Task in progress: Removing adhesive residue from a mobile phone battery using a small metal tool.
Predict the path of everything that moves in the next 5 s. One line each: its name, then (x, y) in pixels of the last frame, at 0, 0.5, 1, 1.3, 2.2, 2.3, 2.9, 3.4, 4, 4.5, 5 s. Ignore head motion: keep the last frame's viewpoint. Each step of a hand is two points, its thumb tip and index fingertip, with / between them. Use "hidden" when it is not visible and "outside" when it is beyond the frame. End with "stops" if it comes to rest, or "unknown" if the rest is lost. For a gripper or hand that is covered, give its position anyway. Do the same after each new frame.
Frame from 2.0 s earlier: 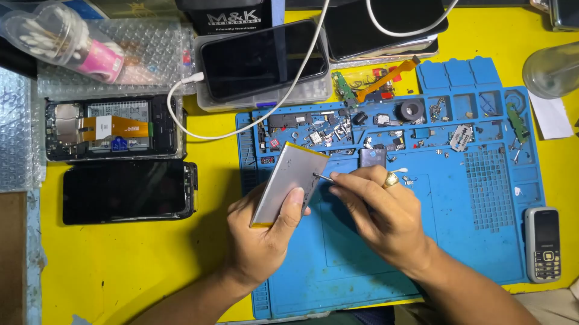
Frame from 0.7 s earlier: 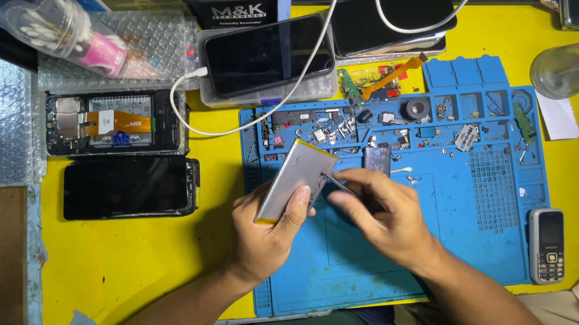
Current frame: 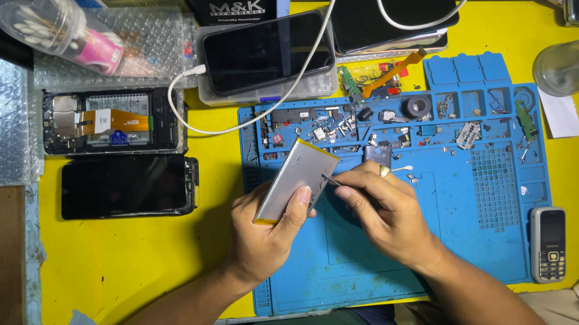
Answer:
right hand: (341, 191)/(333, 180) (346, 190)/(349, 173) (350, 189)/(336, 173) (337, 198)/(332, 176) (342, 195)/(333, 177) (336, 198)/(335, 177) (338, 196)/(338, 184) (335, 198)/(338, 188) (337, 194)/(341, 179) (338, 198)/(329, 185) (336, 196)/(338, 181)

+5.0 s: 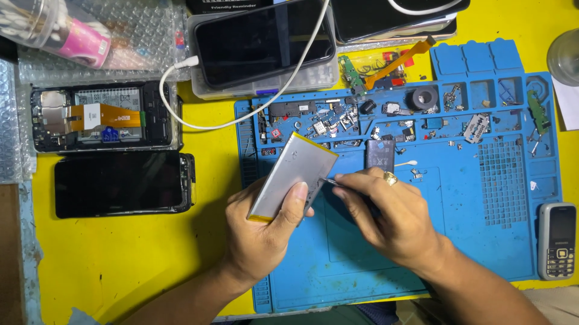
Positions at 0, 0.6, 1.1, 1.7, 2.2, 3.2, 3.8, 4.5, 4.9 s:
small thin metal scraping tool: (334, 182) (331, 189) (337, 177) (325, 181) (337, 189) (331, 199) stops
left hand: (301, 189)/(305, 201) (302, 190)/(305, 192) (302, 192)/(307, 195) (300, 190)/(301, 185) (301, 180)/(308, 185) (307, 189)/(310, 199) (307, 190)/(305, 210) (307, 189)/(301, 209) (310, 192)/(299, 213)
right hand: (338, 194)/(339, 179) (339, 198)/(330, 183) (348, 185)/(345, 173) (346, 193)/(332, 174) (352, 190)/(342, 179) (343, 196)/(336, 187) (349, 193)/(336, 183) (337, 201)/(339, 190) (336, 203)/(342, 192)

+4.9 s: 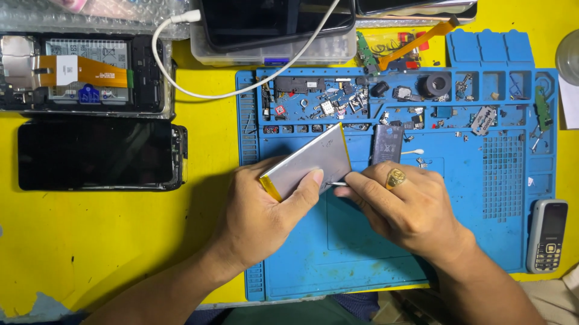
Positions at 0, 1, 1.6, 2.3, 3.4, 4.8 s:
silver phone battery with yellow edges: (308, 165) (298, 152) (296, 148) (304, 157) (305, 155) (304, 148)
small thin metal scraping tool: (340, 184) (334, 179) (345, 170) (334, 165) (338, 170) (329, 175)
left hand: (317, 175)/(302, 197) (308, 168)/(305, 185) (303, 163)/(299, 187) (314, 173)/(316, 164) (317, 176)/(316, 180) (312, 169)/(312, 176)
right hand: (341, 189)/(348, 178) (338, 192)/(339, 180) (347, 183)/(343, 158) (347, 176)/(341, 157) (344, 181)/(345, 160) (343, 186)/(332, 167)

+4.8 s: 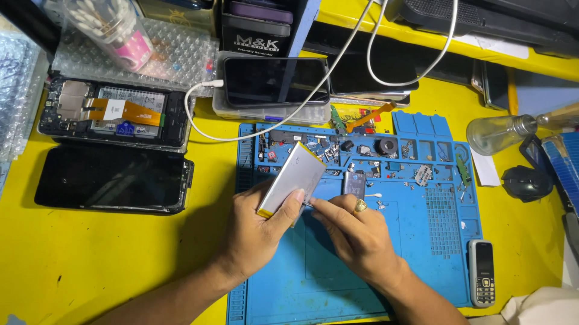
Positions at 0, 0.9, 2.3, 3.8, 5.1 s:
left hand: (298, 196)/(297, 204) (299, 196)/(297, 206) (301, 198)/(301, 201) (302, 200)/(295, 211) (302, 199)/(289, 220)
right hand: (321, 215)/(313, 197) (320, 217)/(317, 202) (323, 218)/(316, 202) (322, 218)/(317, 202) (325, 217)/(314, 212)

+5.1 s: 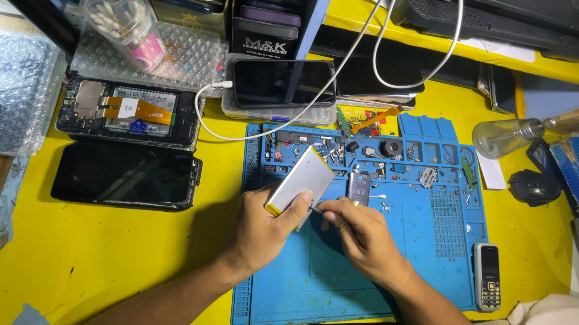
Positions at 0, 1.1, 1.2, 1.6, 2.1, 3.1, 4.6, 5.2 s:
left hand: (306, 196)/(293, 217) (302, 194)/(299, 205) (303, 195)/(301, 206) (303, 194)/(301, 202) (304, 194)/(298, 207) (305, 194)/(300, 209) (303, 190)/(297, 211) (302, 190)/(300, 197)

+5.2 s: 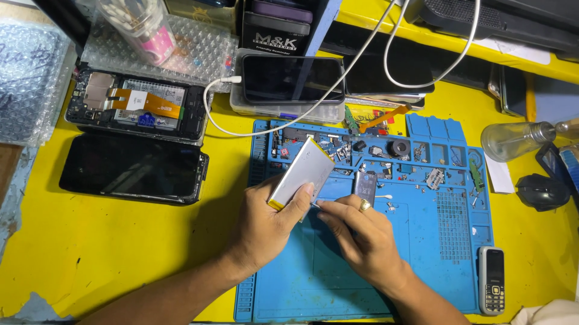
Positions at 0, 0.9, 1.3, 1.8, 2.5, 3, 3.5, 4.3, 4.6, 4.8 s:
small thin metal scraping tool: (318, 206) (322, 208) (318, 208) (321, 208) (318, 209) (325, 215) (325, 212) (320, 211) (325, 214) (320, 210)
right hand: (324, 218)/(319, 205) (322, 219)/(322, 207) (324, 215)/(318, 204) (327, 218)/(324, 203) (332, 217)/(318, 203) (317, 227)/(325, 212) (317, 226)/(321, 207) (320, 220)/(317, 208) (317, 229)/(325, 210) (323, 218)/(319, 206)

